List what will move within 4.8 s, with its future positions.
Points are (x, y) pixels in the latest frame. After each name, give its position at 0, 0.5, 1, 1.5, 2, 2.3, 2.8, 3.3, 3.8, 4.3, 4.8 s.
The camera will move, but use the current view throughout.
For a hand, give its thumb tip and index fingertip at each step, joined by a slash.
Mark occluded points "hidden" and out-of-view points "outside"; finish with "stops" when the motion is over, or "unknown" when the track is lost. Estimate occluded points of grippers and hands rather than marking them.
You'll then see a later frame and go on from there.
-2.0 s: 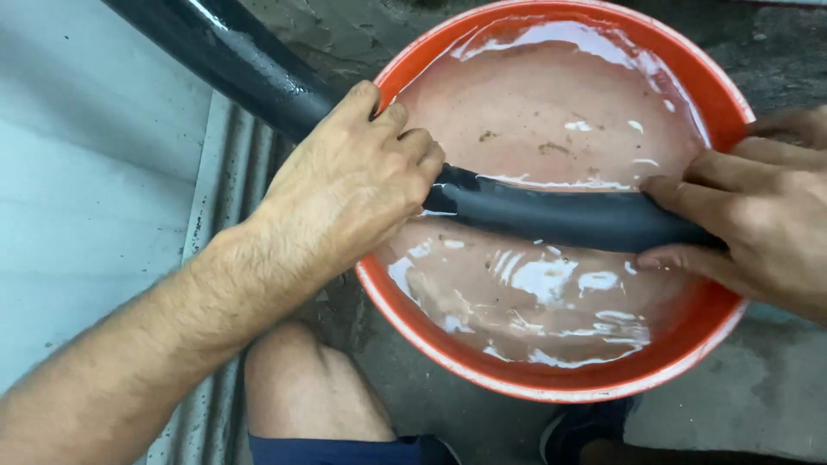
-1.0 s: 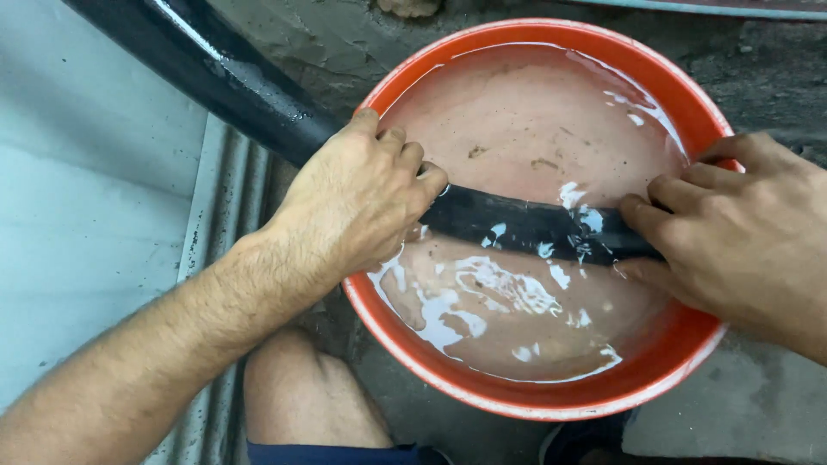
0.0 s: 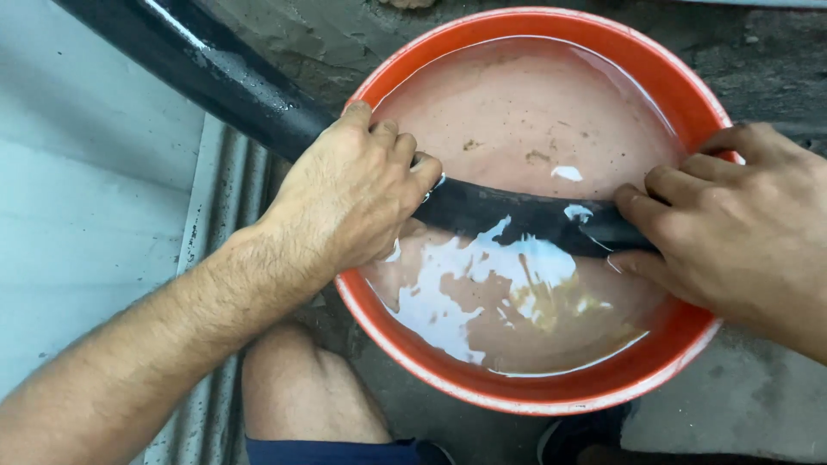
left hand: (412, 219)/(404, 174) (417, 227)/(402, 170) (414, 223)/(404, 172) (432, 229)/(398, 172) (422, 231)/(400, 168) (420, 240)/(399, 172) (419, 223)/(396, 172) (419, 223)/(399, 168) (402, 242)/(397, 171) (410, 235)/(399, 172) (416, 241)/(400, 180)
right hand: (607, 259)/(652, 208) (608, 260)/(639, 194) (612, 259)/(646, 202) (610, 258)/(653, 203) (603, 260)/(644, 197) (613, 260)/(637, 193) (603, 261)/(643, 195) (608, 260)/(645, 198) (606, 259)/(643, 198) (607, 258)/(648, 204) (606, 258)/(642, 208)

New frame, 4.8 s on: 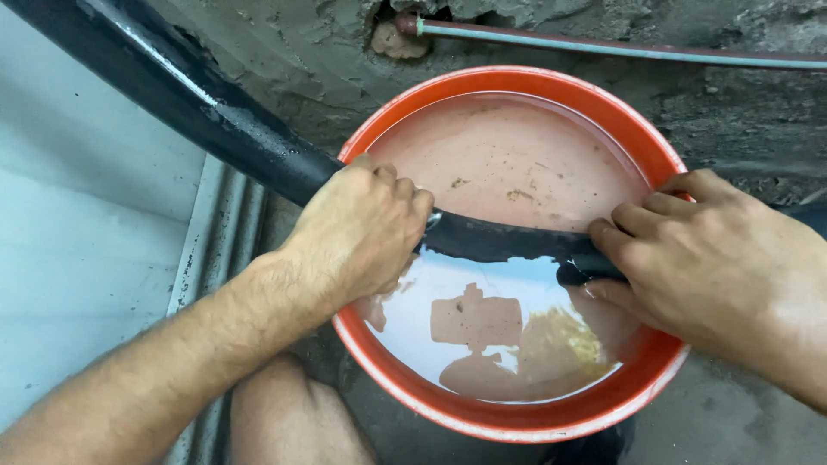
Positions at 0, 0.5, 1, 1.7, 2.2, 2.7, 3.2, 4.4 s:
black rubber inner tube: (509, 245) (559, 253) (513, 235) (523, 233) (505, 233) (515, 239) (506, 236) (507, 231)
left hand: (413, 273)/(398, 216) (558, 302)/(547, 228) (399, 215)/(420, 202) (408, 212)/(435, 189) (410, 214)/(425, 202) (418, 222)/(431, 205) (457, 259)/(420, 206) (460, 259)/(417, 203)
right hand: (590, 291)/(620, 244) (577, 291)/(594, 207) (559, 304)/(573, 177) (493, 335)/(538, 332) (539, 265)/(562, 182) (563, 278)/(625, 230) (567, 279)/(615, 237) (555, 276)/(618, 235)

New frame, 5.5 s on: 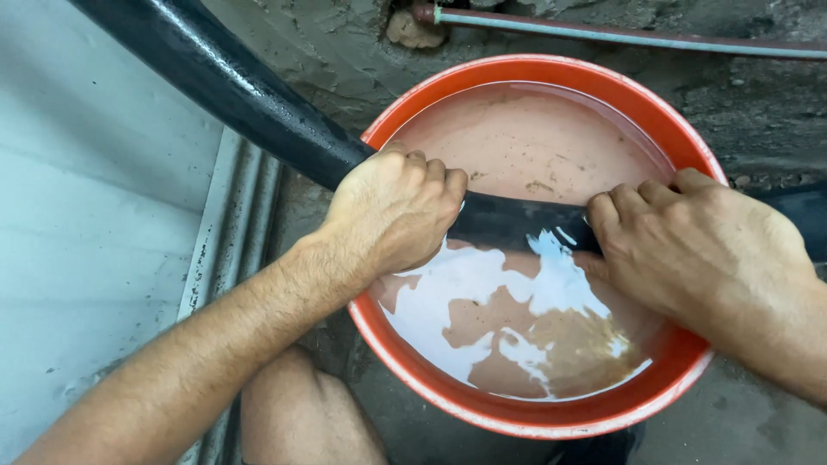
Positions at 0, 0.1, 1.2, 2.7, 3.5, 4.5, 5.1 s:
black rubber inner tube: (523, 223) (523, 223) (524, 223) (539, 230) (538, 233) (533, 230) (590, 241)
left hand: (441, 200)/(433, 198) (445, 200)/(433, 198) (475, 254)/(431, 196) (397, 204)/(414, 191) (439, 212)/(431, 199) (454, 246)/(419, 198) (588, 288)/(569, 214)
right hand: (583, 265)/(639, 229) (584, 263)/(641, 232) (580, 265)/(633, 228) (641, 287)/(657, 187) (615, 263)/(654, 219) (607, 260)/(642, 218) (636, 264)/(626, 177)

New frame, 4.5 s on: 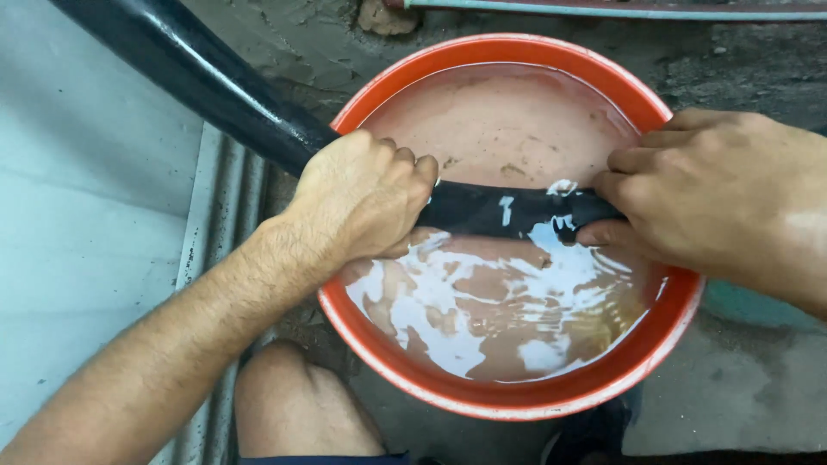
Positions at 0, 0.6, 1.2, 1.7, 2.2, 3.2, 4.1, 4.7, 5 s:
black rubber inner tube: (514, 212) (568, 219) (510, 230) (509, 218) (502, 223) (501, 227) (499, 234) (501, 242) (504, 242)
left hand: (436, 233)/(397, 187) (567, 267)/(546, 193) (442, 279)/(381, 205) (457, 248)/(383, 218) (455, 236)/(354, 223) (512, 303)/(457, 192) (500, 294)/(457, 202) (488, 312)/(463, 209) (491, 311)/(460, 213)
right hand: (590, 238)/(624, 193) (616, 240)/(603, 152) (601, 239)/(606, 170) (591, 224)/(609, 177) (574, 279)/(554, 172) (548, 250)/(567, 212) (544, 273)/(553, 220) (548, 282)/(559, 239) (552, 281)/(559, 237)

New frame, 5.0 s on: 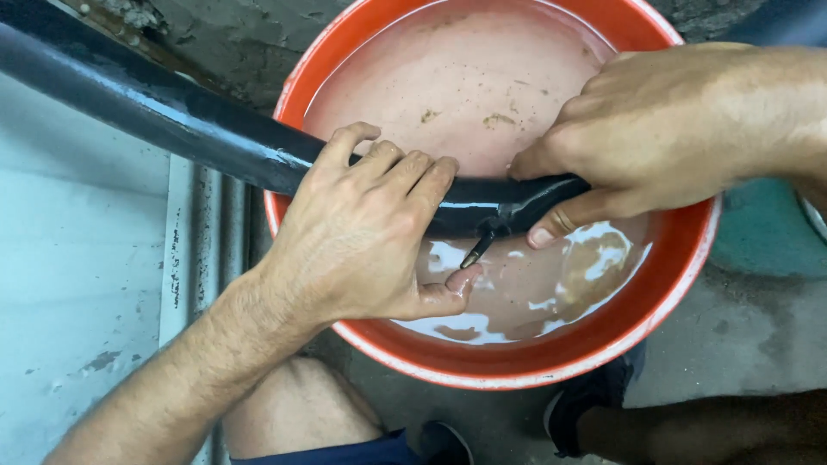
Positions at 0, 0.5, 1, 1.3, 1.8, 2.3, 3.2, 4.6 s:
left hand: (476, 282)/(437, 176) (476, 277)/(442, 165) (481, 283)/(441, 171) (478, 284)/(441, 178) (473, 285)/(445, 179) (471, 280)/(446, 175) (473, 281)/(447, 169) (417, 229)/(448, 160)
right hand: (542, 246)/(551, 197) (538, 242)/(535, 179) (541, 246)/(529, 191) (544, 256)/(560, 212) (549, 251)/(561, 227) (553, 250)/(550, 228) (539, 251)/(531, 192) (543, 238)/(546, 162)

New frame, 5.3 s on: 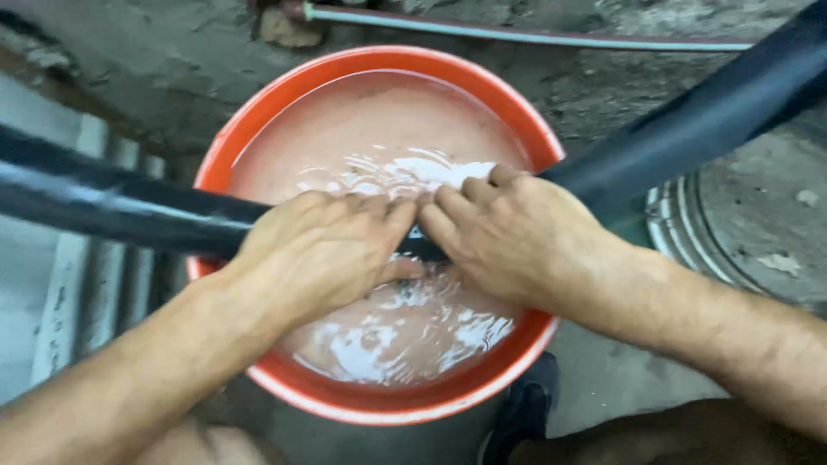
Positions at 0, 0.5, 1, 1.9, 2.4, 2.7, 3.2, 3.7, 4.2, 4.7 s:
black rubber inner tube: (416, 238) (419, 232) (404, 238) (451, 229) (413, 243) (411, 246) (398, 245) (379, 247) (410, 234) (403, 235)
left hand: (421, 273)/(410, 197) (352, 282)/(336, 184) (355, 280)/(304, 223) (435, 274)/(419, 207) (331, 286)/(324, 220) (332, 280)/(333, 219) (307, 271)/(293, 243) (312, 252)/(301, 237) (327, 275)/(309, 228) (335, 273)/(315, 232)
right hand: (442, 238)/(438, 203) (516, 253)/(488, 182) (489, 264)/(482, 199) (477, 273)/(458, 182) (498, 259)/(477, 188) (500, 264)/(485, 204) (485, 266)/(480, 212) (423, 275)/(431, 211) (349, 151)/(391, 151) (372, 190)/(351, 162)

